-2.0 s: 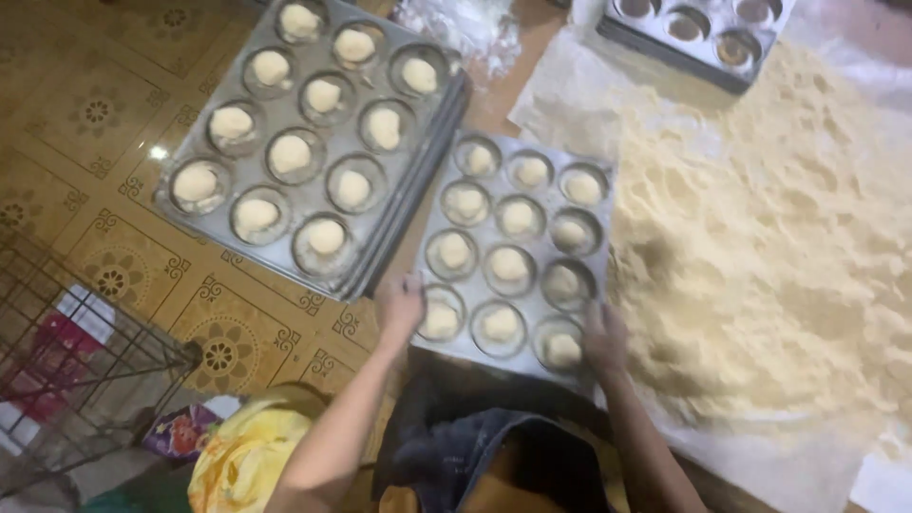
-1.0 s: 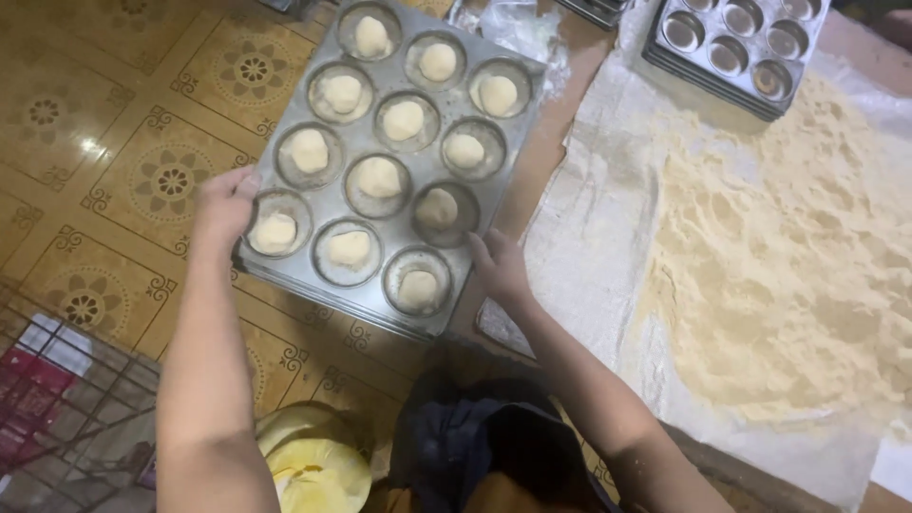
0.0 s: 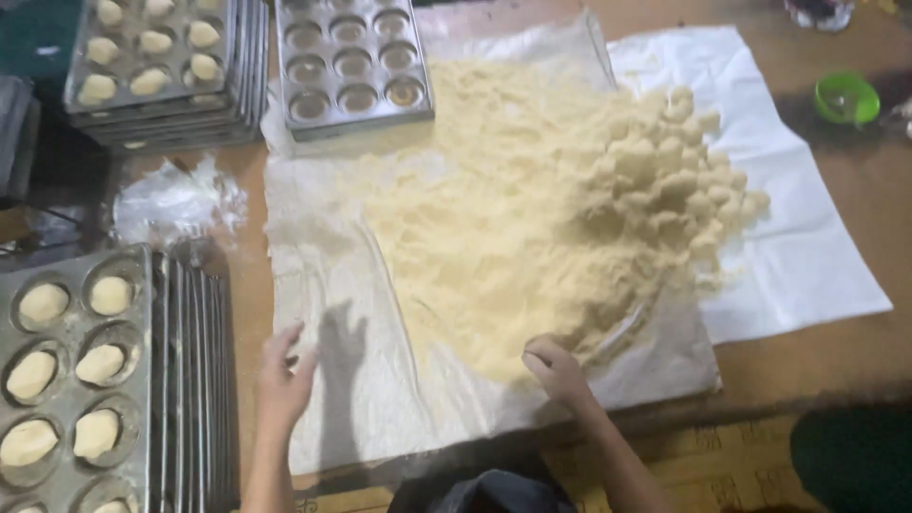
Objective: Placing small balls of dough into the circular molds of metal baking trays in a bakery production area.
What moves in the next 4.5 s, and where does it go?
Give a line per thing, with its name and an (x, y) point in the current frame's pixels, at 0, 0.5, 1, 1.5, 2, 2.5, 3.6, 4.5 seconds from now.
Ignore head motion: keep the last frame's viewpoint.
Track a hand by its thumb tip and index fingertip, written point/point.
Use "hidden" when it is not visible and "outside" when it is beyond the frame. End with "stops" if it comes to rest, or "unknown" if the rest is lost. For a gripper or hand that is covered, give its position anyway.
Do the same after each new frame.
left hand: (312, 347)/(299, 324) (325, 423)/(312, 414) (296, 450)/(282, 412) (220, 502)/(221, 448) outside/(195, 493) outside outside outside
right hand: (525, 353)/(528, 362) (524, 333)/(523, 343) (407, 384)/(413, 382) (373, 404)/(376, 401) (412, 389)/(432, 398) (360, 406)/(367, 399) (190, 403)/(200, 393) outside

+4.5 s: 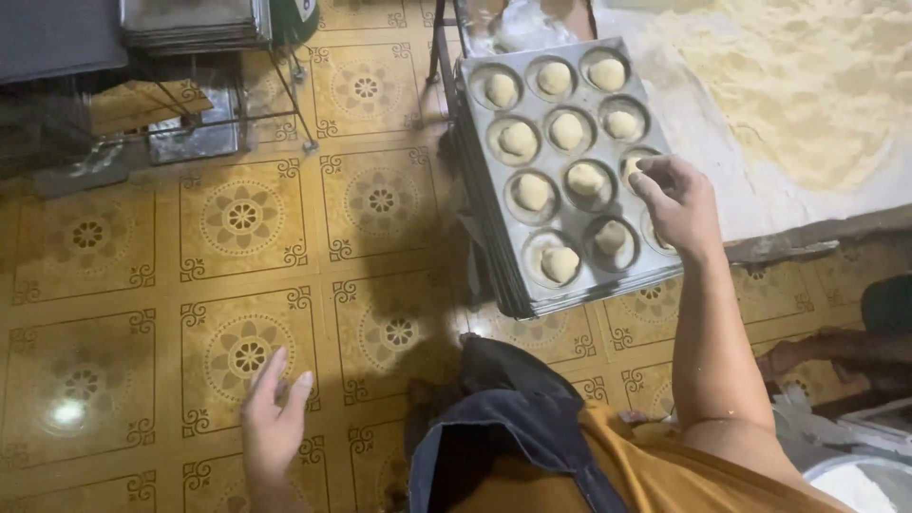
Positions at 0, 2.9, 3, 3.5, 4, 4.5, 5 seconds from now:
left hand: (309, 378)/(282, 345) (336, 248)/(326, 251) (349, 235)/(340, 230) (340, 225)/(334, 224) (354, 215)/(348, 211) (366, 252)/(364, 242) (445, 350)/(446, 336)

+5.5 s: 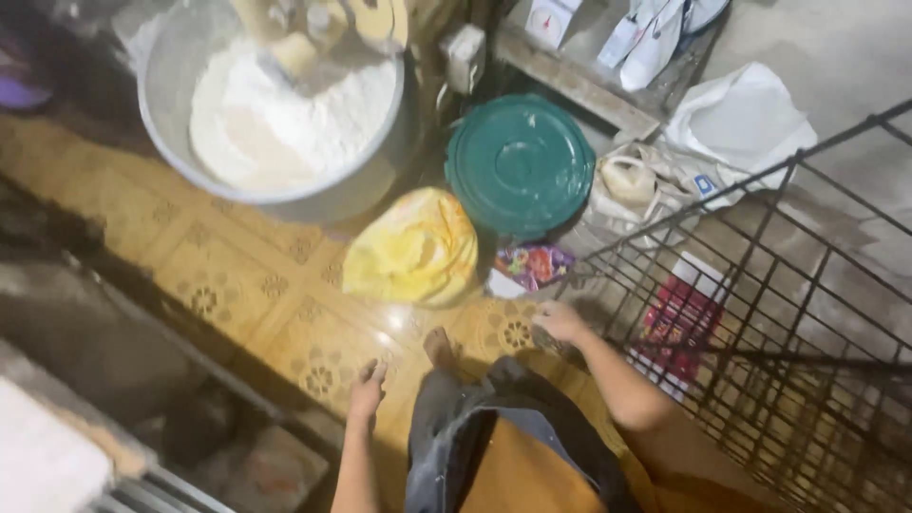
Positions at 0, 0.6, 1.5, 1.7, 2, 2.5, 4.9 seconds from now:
left hand: (383, 363)/(378, 359) (391, 208)/(378, 203) outside outside outside outside (488, 452)/(496, 461)
right hand: (534, 319)/(537, 323) (505, 206)/(511, 199) (475, 59)/(470, 71) outside outside outside unknown

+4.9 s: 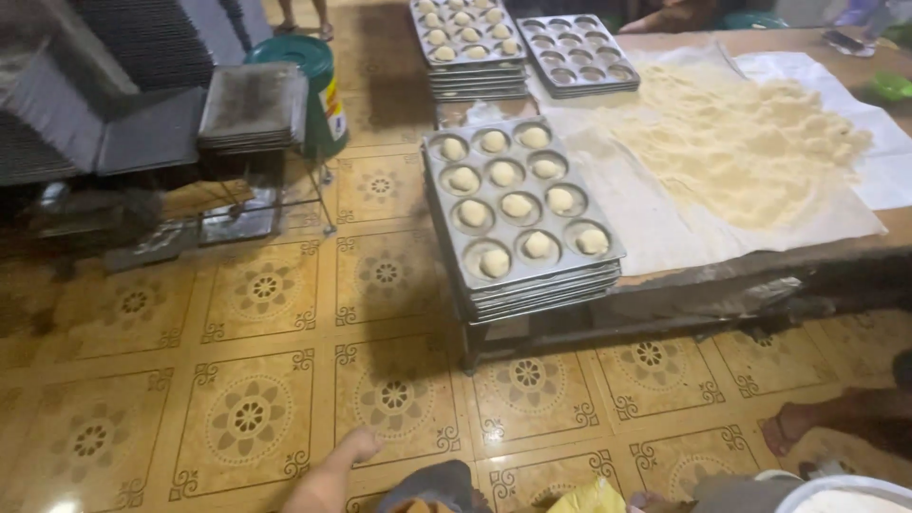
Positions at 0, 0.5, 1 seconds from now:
left hand: (390, 448)/(376, 445) (352, 412)/(346, 409) unknown

